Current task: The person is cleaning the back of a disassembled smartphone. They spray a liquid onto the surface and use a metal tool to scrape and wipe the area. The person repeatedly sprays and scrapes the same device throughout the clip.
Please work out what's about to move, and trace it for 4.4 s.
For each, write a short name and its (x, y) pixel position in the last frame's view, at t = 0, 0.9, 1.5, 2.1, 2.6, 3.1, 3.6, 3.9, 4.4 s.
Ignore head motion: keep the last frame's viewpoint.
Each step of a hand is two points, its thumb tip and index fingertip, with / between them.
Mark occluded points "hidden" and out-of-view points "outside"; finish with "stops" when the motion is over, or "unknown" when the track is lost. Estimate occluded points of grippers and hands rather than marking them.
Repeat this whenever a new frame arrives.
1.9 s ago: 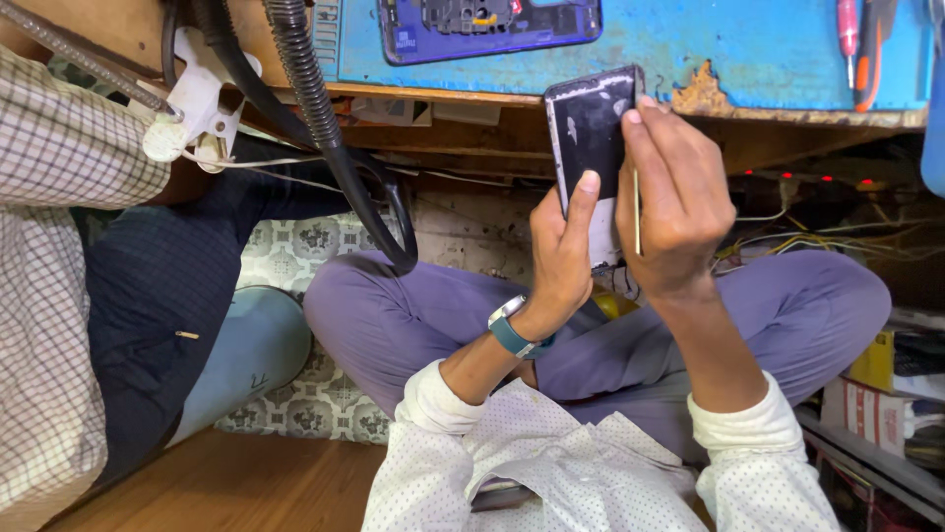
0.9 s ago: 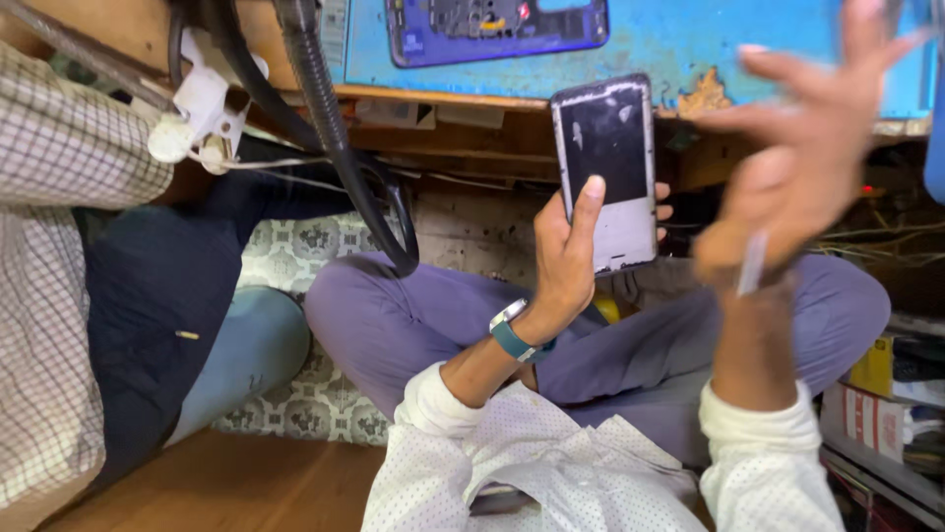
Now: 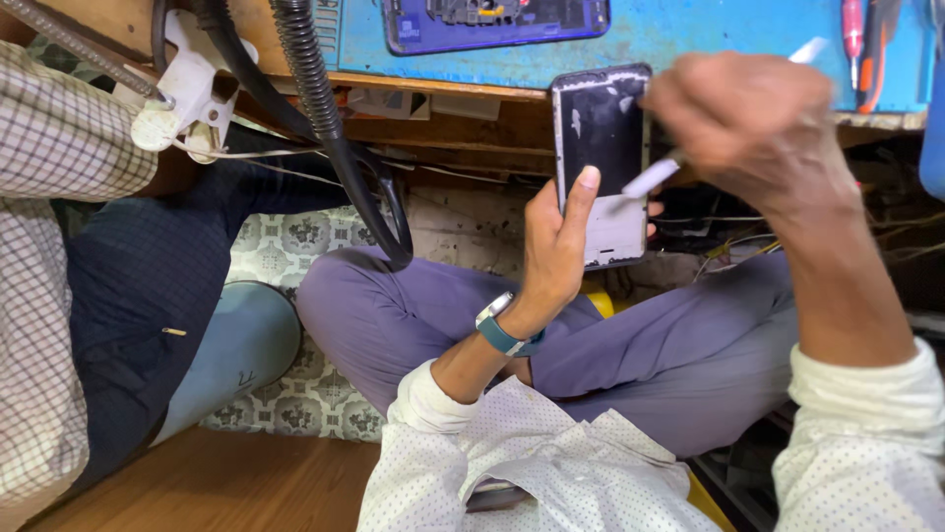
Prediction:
thin metal scraping tool: (667, 166) (767, 71) hidden hidden hidden hidden hidden hidden hidden
orange toothbrush: (871, 77) (871, 77) (871, 77) (871, 77) (747, 162) (659, 223) (648, 114) (658, 122) (649, 117)
left hand: (589, 171)/(626, 171) (591, 171)/(632, 166) (589, 172)/(627, 166) (589, 170)/(628, 166) (589, 169)/(623, 160) (590, 167)/(620, 147) (598, 176)/(610, 149) stops
right hand: (669, 79)/(687, 93) (705, 61)/(695, 45) (848, 2)/outside unknown

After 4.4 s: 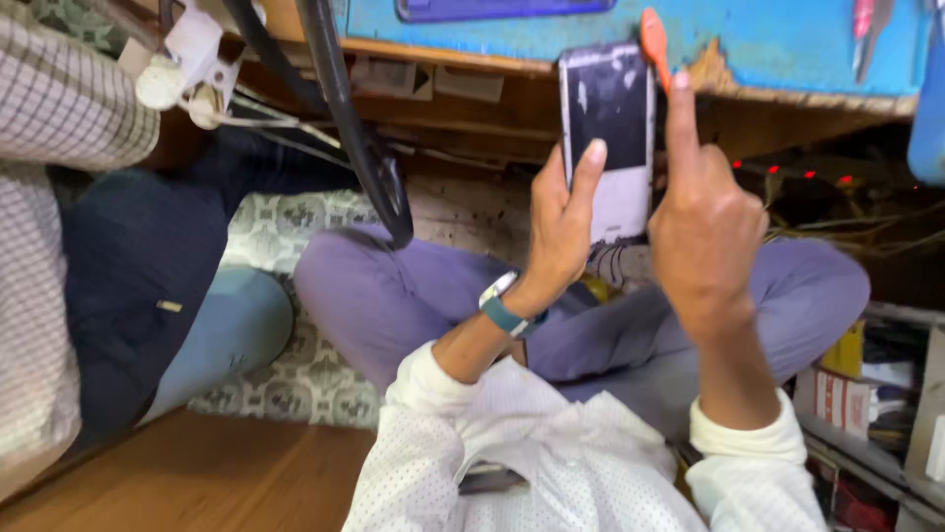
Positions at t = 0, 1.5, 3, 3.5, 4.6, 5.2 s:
disassembled smartphone frame: (607, 143) (629, 105) (519, 105) (519, 111) stops
thin metal scraping tool: hidden hidden hidden (650, 165) (625, 159) (617, 148)
orange toothbrush: (663, 71) (626, 166) hidden hidden hidden hidden
left hand: (599, 142)/(616, 121) (550, 50)/(666, 85) (573, 110)/(499, 62) (569, 111)/(517, 60) (578, 108)/(527, 62) (576, 113)/(528, 70)
right hand: (683, 172)/(690, 88) (645, 236)/(658, 185) (810, 23)/(833, 19) (631, 109)/(635, 85) (611, 85)/(621, 61) (594, 74)/(605, 52)

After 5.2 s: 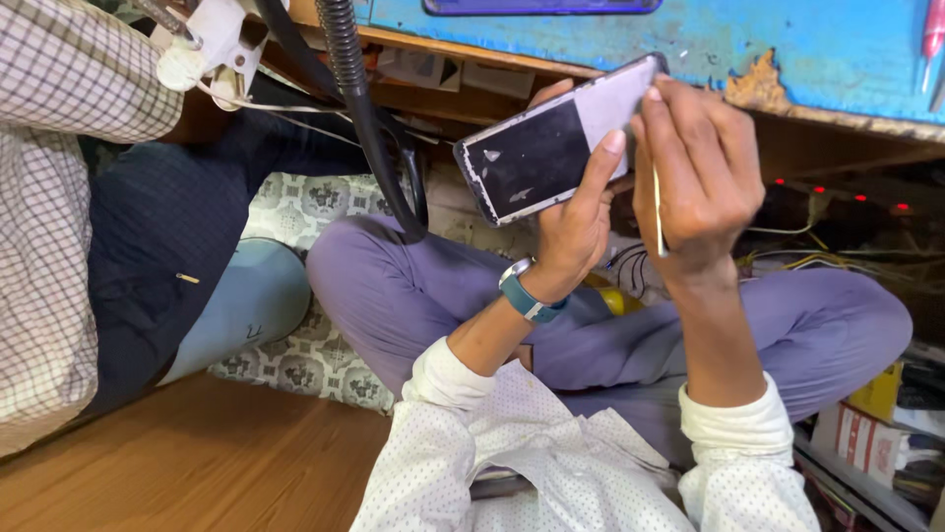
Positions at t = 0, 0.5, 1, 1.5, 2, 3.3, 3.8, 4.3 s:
disassembled smartphone frame: (563, 140) (561, 137) (541, 124) (540, 114) (535, 111) (541, 122) (541, 122) (532, 117)
thin metal scraping tool: (657, 189) (728, 151) (749, 169) (755, 163) (755, 156) (760, 160) (734, 165) (744, 154)
left hand: (616, 146)/(571, 99) (611, 144)/(572, 84) (589, 131)/(550, 73) (583, 126)/(549, 93) (573, 118)/(539, 83) (585, 122)/(561, 107) (582, 122)/(557, 107) (574, 121)/(543, 91)
right hand: (641, 112)/(655, 92) (693, 109)/(705, 88) (684, 122)/(686, 103) (698, 123)/(694, 103) (693, 124)/(692, 108) (695, 114)/(693, 106) (681, 113)/(681, 101) (680, 124)/(668, 99)

